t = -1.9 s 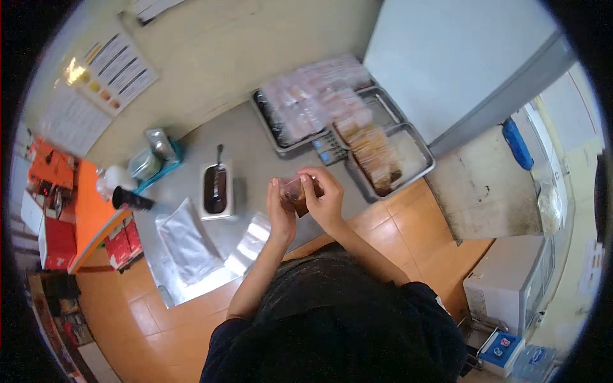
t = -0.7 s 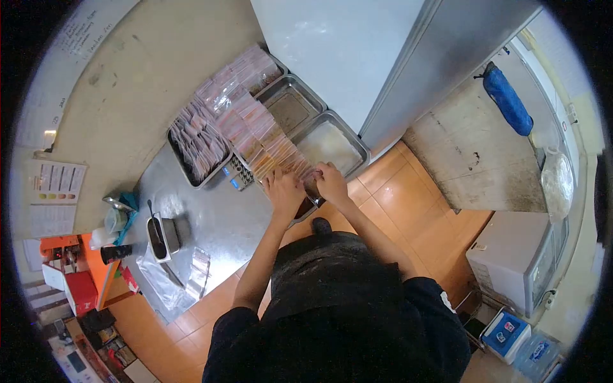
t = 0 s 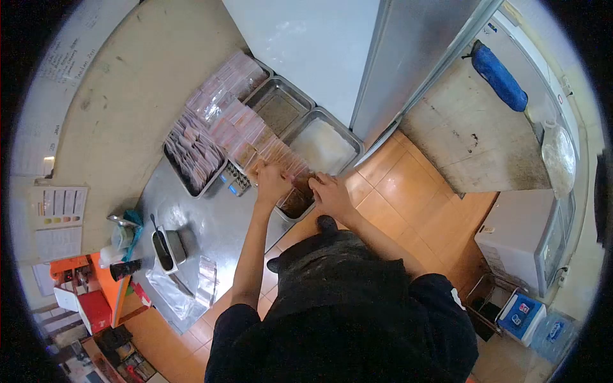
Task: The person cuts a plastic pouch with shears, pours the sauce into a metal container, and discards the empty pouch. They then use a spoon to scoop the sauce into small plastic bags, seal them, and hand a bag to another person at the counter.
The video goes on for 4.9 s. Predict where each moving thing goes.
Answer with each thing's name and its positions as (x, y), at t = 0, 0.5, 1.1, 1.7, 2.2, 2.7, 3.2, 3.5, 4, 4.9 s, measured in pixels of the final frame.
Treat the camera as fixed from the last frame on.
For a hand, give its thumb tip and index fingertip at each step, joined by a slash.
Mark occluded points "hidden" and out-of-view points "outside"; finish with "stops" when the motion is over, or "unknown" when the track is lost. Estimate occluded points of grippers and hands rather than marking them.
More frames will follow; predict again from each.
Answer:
small clear zip bag: hidden hidden hidden hidden (205, 271) (195, 278) (188, 284) (195, 286) (179, 291) (181, 302)
left hand: (291, 179)/(285, 179) (290, 174)/(289, 172) (288, 178)/(288, 172) (215, 268)/(206, 263) (203, 292)/(191, 285) (194, 279)/(190, 275) (184, 286)/(191, 287) (192, 288)/(198, 290) (189, 296)/(168, 287) (182, 298)/(181, 298)
right hand: (316, 191)/(314, 187) (310, 172)/(313, 168) (307, 167)/(309, 164) (215, 252)/(211, 248) (204, 269)/(206, 264) (199, 276)/(199, 273) (191, 285)/(192, 282) (197, 285)/(198, 284) (171, 278)/(170, 278) (153, 232)/(157, 229)

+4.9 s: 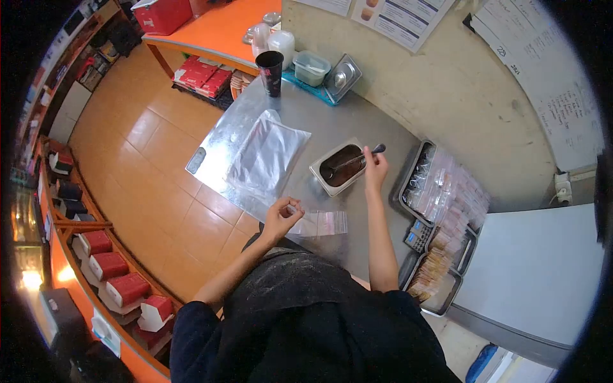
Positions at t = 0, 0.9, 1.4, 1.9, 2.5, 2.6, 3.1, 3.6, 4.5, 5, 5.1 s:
small clear zip bag: (292, 210) (292, 205) (292, 207) (295, 199) (293, 186) (293, 184) (303, 161) (319, 148) (334, 147) (357, 155) (359, 155)
long-handled dark spoon: (353, 160) (347, 171) (346, 166) (353, 170) (356, 177) (357, 177) (368, 175) (375, 168) (391, 161) (402, 159) (404, 161)
left hand: (302, 213)/(298, 209) (300, 211)/(296, 210) (300, 209)/(299, 205) (301, 204)/(299, 196) (301, 193)/(295, 172) (302, 190)/(294, 168) (312, 168)/(306, 144) (327, 155)/(321, 128) (341, 153)/(336, 126) (364, 164)/(361, 130) (364, 164)/(362, 130)
right hand: (365, 150)/(365, 154) (346, 173)/(346, 174) (347, 166)/(348, 167) (351, 173)/(351, 175) (383, 178)/(373, 179) (384, 180)/(375, 180) (392, 182)/(386, 182) (404, 180)/(397, 179) (423, 177)/(414, 175) (440, 175)/(427, 172) (442, 176)/(429, 172)

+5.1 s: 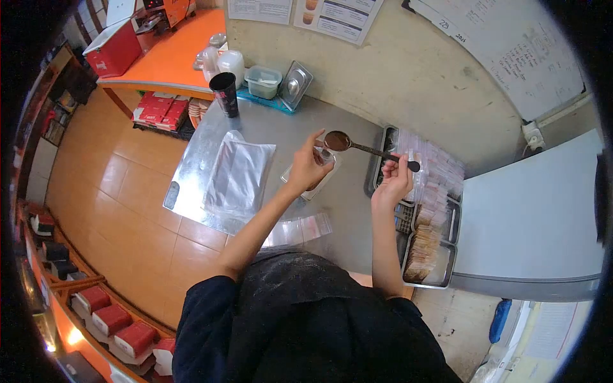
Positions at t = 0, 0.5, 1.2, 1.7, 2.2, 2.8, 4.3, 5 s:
small clear zip bag: (325, 155) (327, 154) (327, 153) (322, 153) (311, 155) (326, 166) (325, 162) (311, 158)
long-handled dark spoon: (370, 150) (376, 150) (349, 169) (366, 152) (343, 163) (357, 170) stops
left hand: (332, 163)/(323, 131) (334, 163)/(325, 130) (335, 160)/(327, 129) (330, 161)/(321, 129) (320, 162)/(314, 140) (312, 159)/(312, 156) (321, 150)/(322, 146) (307, 144)/(306, 139)
right hand: (409, 156)/(395, 155) (416, 156)/(401, 154) (354, 179)/(357, 174) (401, 158)/(387, 157) (360, 160)/(355, 164) (340, 163)/(343, 162) (334, 154)/(338, 152) (314, 162)/(319, 159)

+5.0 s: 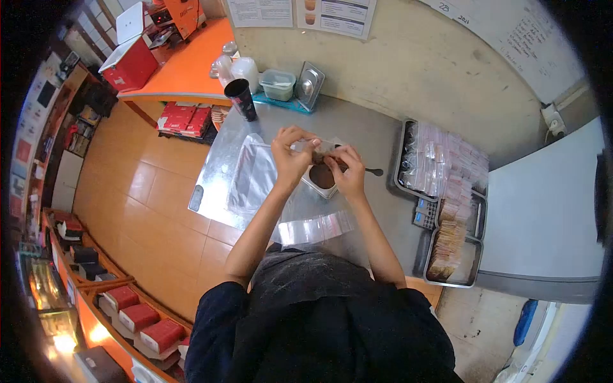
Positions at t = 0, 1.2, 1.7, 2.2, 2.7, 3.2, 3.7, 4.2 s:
small clear zip bag: (323, 156) (291, 192) stops
small clear zip bag: hidden (344, 221) (341, 224) (335, 221) (326, 226) (318, 217) (308, 212) (309, 212)
long-handled dark spoon: (366, 170) (366, 170) (366, 170) (366, 170) (366, 170) (366, 170) (355, 155) (327, 174)
left hand: (316, 142)/(315, 138) (294, 207)/(292, 204) (340, 218)/(340, 217) (332, 214)/(331, 216) (319, 226)/(313, 219) (320, 224)/(314, 193) (315, 219)/(307, 200) (318, 219)/(309, 201)
right hand: (327, 159)/(331, 157) (352, 219)/(357, 218) (346, 223)/(351, 222) (337, 224)/(338, 224) (337, 218)/(338, 214) (335, 208)/(337, 209) (366, 147)/(363, 152) (322, 187)/(322, 183)

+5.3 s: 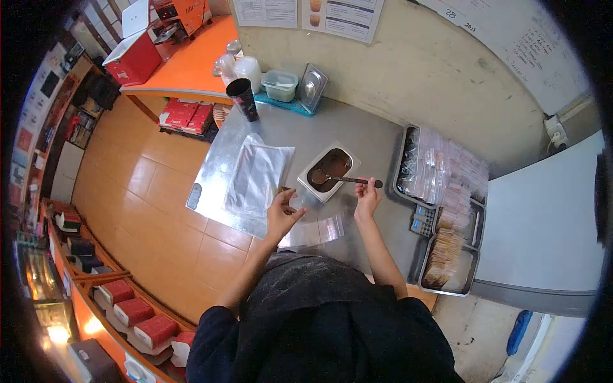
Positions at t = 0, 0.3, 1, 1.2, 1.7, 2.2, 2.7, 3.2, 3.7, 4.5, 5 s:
small clear zip bag: (297, 202) (289, 193) (300, 158) (303, 157) (308, 153) (310, 152) (311, 151) (318, 152) (336, 156) stops
long-handled dark spoon: (347, 179) (352, 178) (368, 160) (364, 166) (369, 161) (369, 157) (371, 152) (372, 152) (378, 153) (383, 150) (383, 154)
left hand: (305, 210)/(294, 191) (300, 200)/(288, 183) (310, 162)/(299, 143) (312, 163)/(302, 144) (318, 159)/(307, 140) (320, 158)/(310, 138) (320, 157)/(310, 138) (327, 160)/(319, 138) (344, 164)/(335, 138) (347, 163)/(339, 138) (348, 164)/(341, 139)
right hand: (375, 178)/(361, 179) (380, 181)/(368, 179) (404, 169)/(390, 165) (398, 174)/(385, 171) (404, 170)/(390, 166) (406, 167)/(391, 165) (409, 164)/(395, 160) (411, 164)/(396, 160) (420, 161)/(403, 158) (431, 157)/(409, 153) (424, 161)/(405, 157)

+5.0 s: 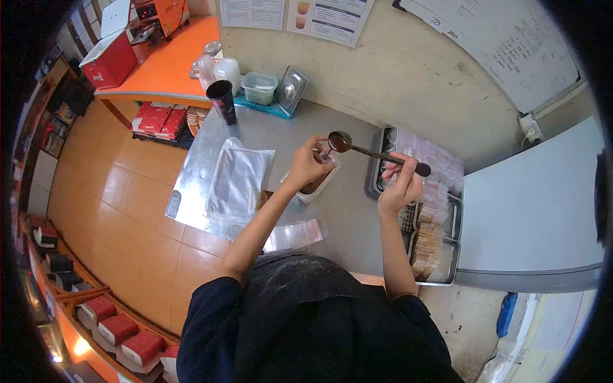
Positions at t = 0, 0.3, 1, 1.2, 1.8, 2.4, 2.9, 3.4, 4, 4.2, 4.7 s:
small clear zip bag: (324, 156) (324, 157) (321, 157) (318, 159) (300, 163) (311, 185) (294, 195) (270, 203) (266, 204) (266, 204) hidden
small clear zip bag: hidden hidden hidden hidden hidden hidden hidden (325, 230) (321, 227) (319, 228) (97, 242)
long-handled dark spoon: (374, 154) (369, 158) (368, 153) (367, 152) (337, 159) (337, 159) (337, 159) (337, 159) (337, 159) (337, 159) hidden
left hand: (334, 165)/(327, 141) (334, 165)/(327, 140) (332, 165)/(324, 139) (328, 166)/(321, 141) (312, 170)/(301, 160) (298, 178)/(299, 177) (283, 193)/(287, 190) (278, 212)/(275, 209) (247, 220)/(245, 219) (213, 228)/(212, 225) (96, 241)/(99, 240)
right hand: (414, 160)/(394, 156) (400, 165)/(384, 160) (411, 159)/(393, 156) (406, 164)/(391, 159) (344, 172)/(361, 164) (325, 179)/(329, 177) (300, 192)/(303, 186) (330, 218)/(333, 215) (327, 225)/(330, 221) (323, 220)/(331, 218) (92, 239)/(93, 237)

